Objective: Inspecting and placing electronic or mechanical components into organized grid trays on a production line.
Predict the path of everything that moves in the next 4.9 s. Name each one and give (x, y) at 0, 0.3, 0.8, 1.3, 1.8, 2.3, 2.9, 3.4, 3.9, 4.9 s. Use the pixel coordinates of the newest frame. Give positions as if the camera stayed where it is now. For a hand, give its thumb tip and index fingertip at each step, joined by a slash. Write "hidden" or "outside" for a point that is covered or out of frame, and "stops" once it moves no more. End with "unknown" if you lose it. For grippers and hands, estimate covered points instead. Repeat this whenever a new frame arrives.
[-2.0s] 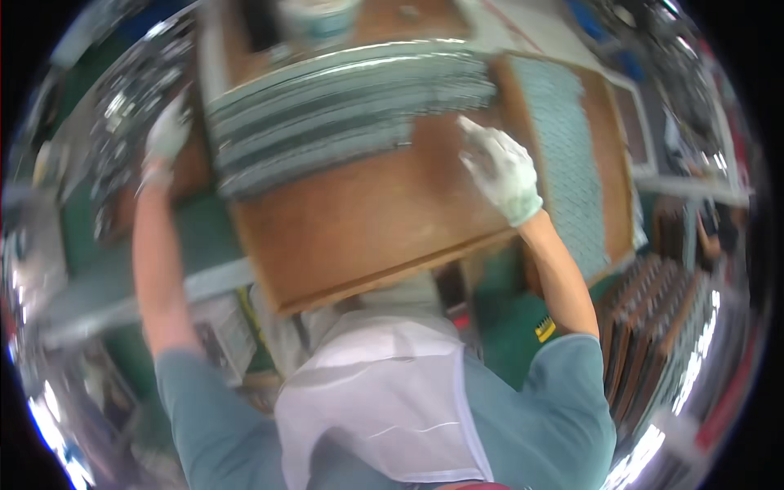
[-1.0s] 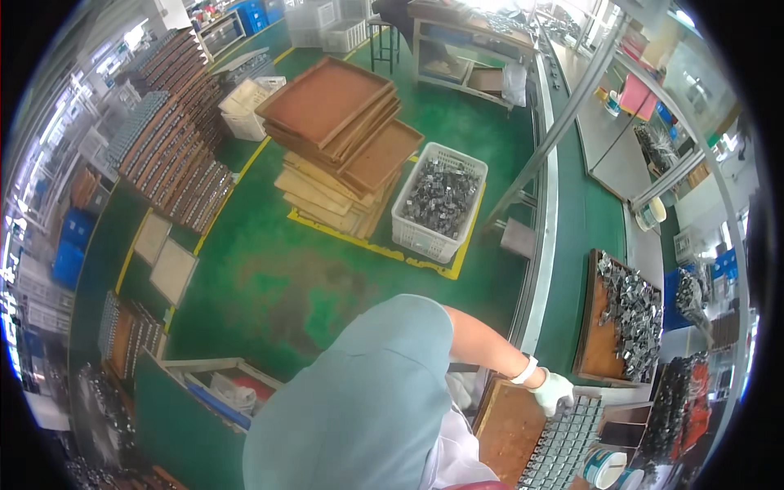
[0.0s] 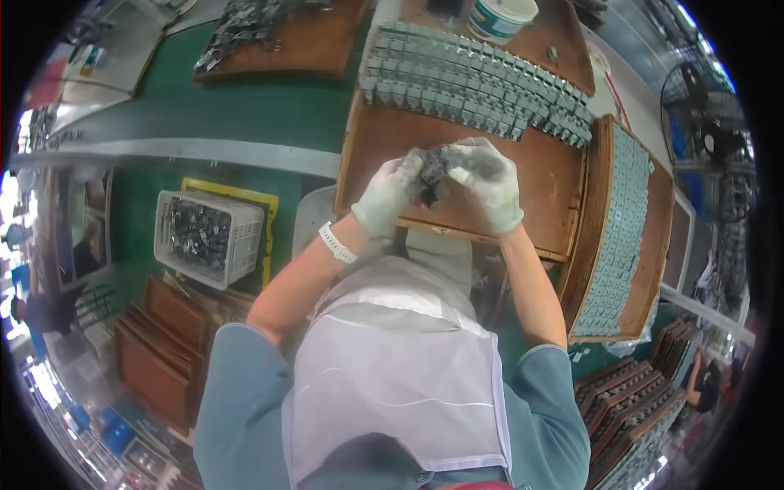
small black metal fixture: (429, 192) (424, 201) (414, 195) (439, 199) (468, 165) hidden hidden hidden hidden (412, 198)
gray square plate: (451, 158) (452, 173) (451, 177) (467, 182) (537, 140) (521, 134) (529, 136) stops
shiny metal bracket: (431, 164) (438, 178) (434, 179) (457, 180) (532, 142) hidden hidden hidden hidden hidden
shiny metal bracket: hidden hidden hidden hidden hidden hidden hidden (302, 30) (356, 85) (431, 179)
left hand: (418, 147)/(441, 172) (430, 160)/(439, 181) (434, 159)/(437, 181) (455, 162)/(462, 182) (463, 154)/(469, 158) (285, 35)/(263, 31) (299, 48)/(296, 36) (321, 33)/(307, 29) (394, 89)/(396, 71) (430, 162)/(432, 184)
right hand: (452, 171)/(451, 151) (450, 185)/(453, 175) (443, 194)/(451, 178) (455, 197)/(468, 165) (522, 150)/(535, 122) (529, 152)/(537, 126) (653, 191)/(666, 183) unknown

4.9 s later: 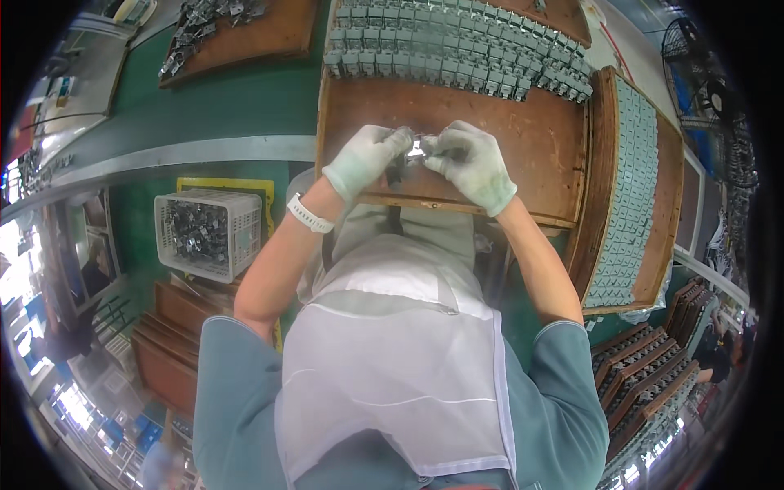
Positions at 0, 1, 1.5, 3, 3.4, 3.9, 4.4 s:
small black metal fixture: (396, 171) (450, 120) hidden (293, 81) (413, 116) (413, 168) (407, 171)
gray square plate: (429, 146) (544, 95) (530, 95) hidden hidden hidden hidden
gray square plate: hidden hidden hidden (591, 85) (450, 120) (440, 134) (447, 156)
shiny metal bracket: (414, 149) (540, 98) hidden hidden hidden hidden hidden
shiny metal bracket: hidden hidden hidden (298, 72) (420, 112) (424, 140) (433, 153)
left hand: (410, 131)/(416, 154) (445, 107)/(453, 106) (262, 5)/(235, 2) (282, 91)/(288, 61) (401, 122)/(410, 114) (413, 120)/(427, 146) (430, 132)/(434, 155)
right hand: (432, 161)/(434, 147) (538, 107)/(550, 79) (573, 129)/(582, 94) (584, 90)/(582, 76) (453, 140)/(444, 110) (439, 150)/(440, 134) (440, 169)/(443, 136)

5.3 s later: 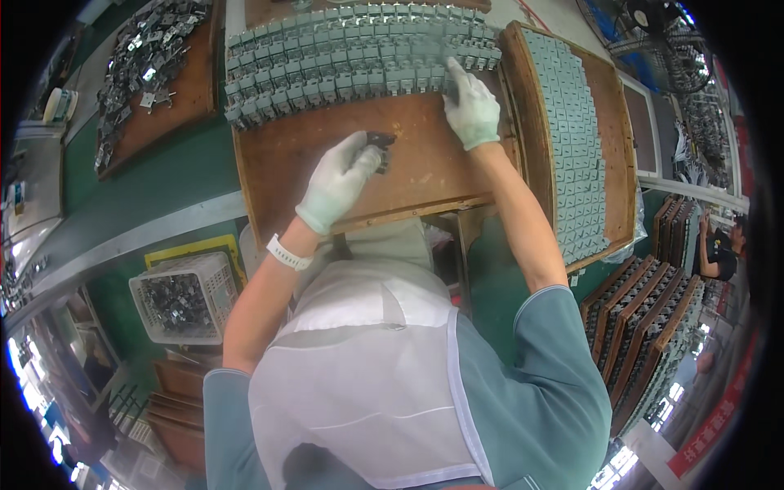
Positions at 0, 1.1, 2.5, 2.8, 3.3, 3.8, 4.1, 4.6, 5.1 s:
wooden tray partly filled with gray plates: (575, 145) (570, 147) outside outside stops
small black metal fixture: (380, 151) hidden hidden hidden hidden (413, 87) (402, 151) (195, 105) (233, 111)
left hand: (374, 151)/(384, 140) (532, 24)/(510, 22) outside outside outside (428, 111)/(426, 84) (397, 180)/(407, 145) (200, 117)/(199, 103) (180, 103)/(175, 100)
right hand: (451, 96)/(452, 59) (597, 252)/(590, 243) (598, 3)/(589, 4) outside (567, 14)/(571, 27) (611, 86)/(617, 85) (599, 83)/(608, 87) (582, 65)/(584, 64) (601, 63)/(605, 57)

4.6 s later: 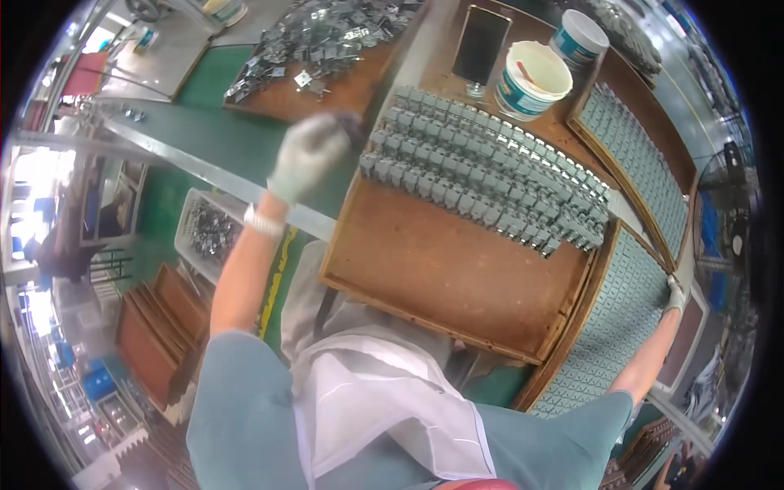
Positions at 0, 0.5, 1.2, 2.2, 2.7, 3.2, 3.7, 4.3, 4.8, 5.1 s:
small black metal fixture: (347, 126) (373, 162) (418, 226) (399, 285) (405, 289) (481, 272) (447, 227) (391, 179) (343, 141) (317, 122)
gray square plate: hidden hidden (467, 253) (437, 266) (444, 283) (529, 268) (576, 265) hidden hidden hidden
shiny metal bracket: hidden (321, 81) (411, 202) (422, 268) (434, 281) (525, 270) (573, 268) hidden hidden hidden
shiny metal bracket: hidden hidden hidden hidden hidden hidden hidden (350, 80) (307, 98) (322, 105)
left hand: (345, 141)/(350, 126) (335, 96)/(333, 89) (399, 199)/(413, 187) (420, 250)/(421, 269) (435, 268)/(435, 280) (479, 248)/(484, 248) (432, 223)/(439, 218) (343, 82)/(341, 64) (304, 100)/(307, 89) (336, 134)/(335, 113)
right hand: (670, 272)/(673, 271) (684, 285)/(691, 280) (464, 265)/(470, 240) (434, 282)/(442, 274) (424, 301)/(447, 271) (516, 270)/(550, 256) (567, 270)/(592, 242) (622, 397)/(635, 393) (628, 365)/(635, 367) (647, 376)/(651, 371)

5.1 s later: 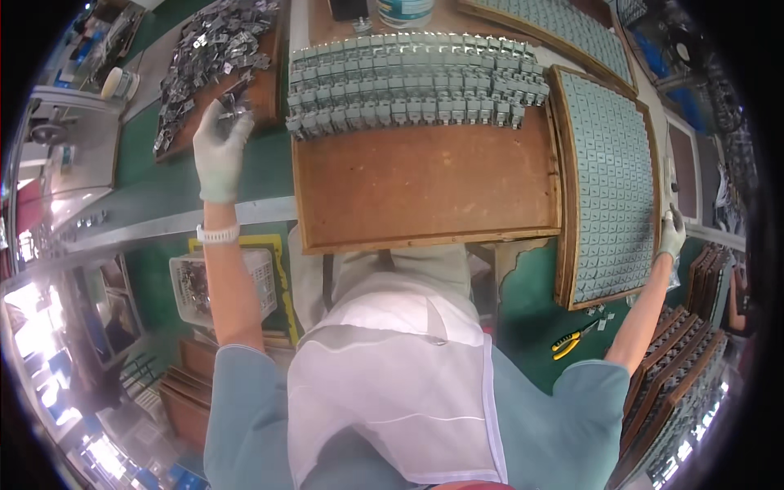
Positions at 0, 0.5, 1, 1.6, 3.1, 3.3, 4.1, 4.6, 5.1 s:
small black metal fixture: (233, 116) (397, 181) (401, 209) (384, 208) hidden hidden hidden hidden (406, 168)
gray square plate: hidden (428, 160) (423, 169) (425, 187) hidden hidden hidden hidden hidden
gray square plate: hidden hidden hidden hidden hidden hidden hidden (667, 220) (454, 153)
shiny metal bracket: (230, 100) (391, 158) (407, 180) (412, 188) hidden hidden hidden hidden hidden
shiny metal bracket: hidden hidden hidden hidden hidden hidden (221, 110) (222, 114) (398, 152)
left hand: (254, 117)/(246, 102) (378, 161)/(399, 160) (391, 164)/(415, 190) (404, 173)/(412, 196) (250, 78)/(241, 69) (222, 87)/(210, 80) (219, 119)/(219, 103) (225, 127)/(221, 109) (390, 159)/(405, 145)
right hand: (665, 204)/(666, 198) (440, 174)/(432, 145) (423, 186)/(430, 173) (422, 204)/(428, 171) (552, 140)/(570, 101) (590, 154)/(599, 130) (648, 228)/(649, 218) (663, 214)/(666, 209) (461, 167)/(456, 141)

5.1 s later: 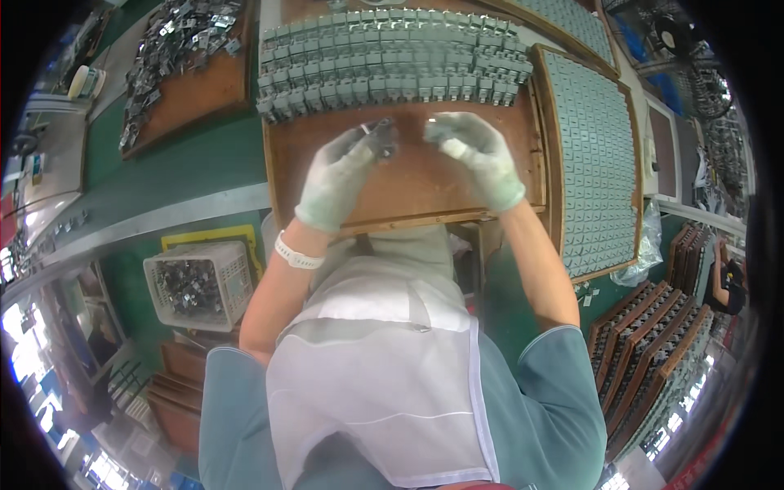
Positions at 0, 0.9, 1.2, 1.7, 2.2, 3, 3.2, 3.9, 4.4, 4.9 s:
small black metal fixture: (386, 147) (373, 192) (394, 199) (417, 196) (417, 137) hidden hidden hidden hidden (374, 141)
gray square plate: (436, 130) (411, 166) (420, 171) (443, 169) (531, 106) (535, 108) hidden hidden hidden hidden
gray square plate: hidden hidden hidden hidden hidden hidden hidden (623, 196) (645, 180) (408, 137)
shiny metal bracket: (377, 131) (397, 169) (411, 173) (433, 169) (528, 110) (533, 111) hidden hidden hidden hidden
shiny metal bracket: hidden hidden hidden hidden hidden hidden hidden (196, 141) (225, 116) (359, 123)
left hand: (370, 138)/(383, 123) (388, 146)/(395, 173) (406, 153)/(420, 172) (430, 149)/(438, 164) (416, 124)/(421, 122) (233, 55)/(238, 27) (184, 84)/(185, 61) (211, 137)/(214, 123) (231, 138)/(228, 104) (354, 137)/(365, 115)
right hand: (445, 145)/(438, 118) (407, 178)/(411, 145) (414, 190)/(420, 157) (433, 190)/(439, 151) (520, 111)/(539, 85) (529, 121)/(542, 84) (600, 157)/(615, 137) (621, 201)/(620, 191) (638, 181)/(642, 175) (417, 152)/(409, 123)

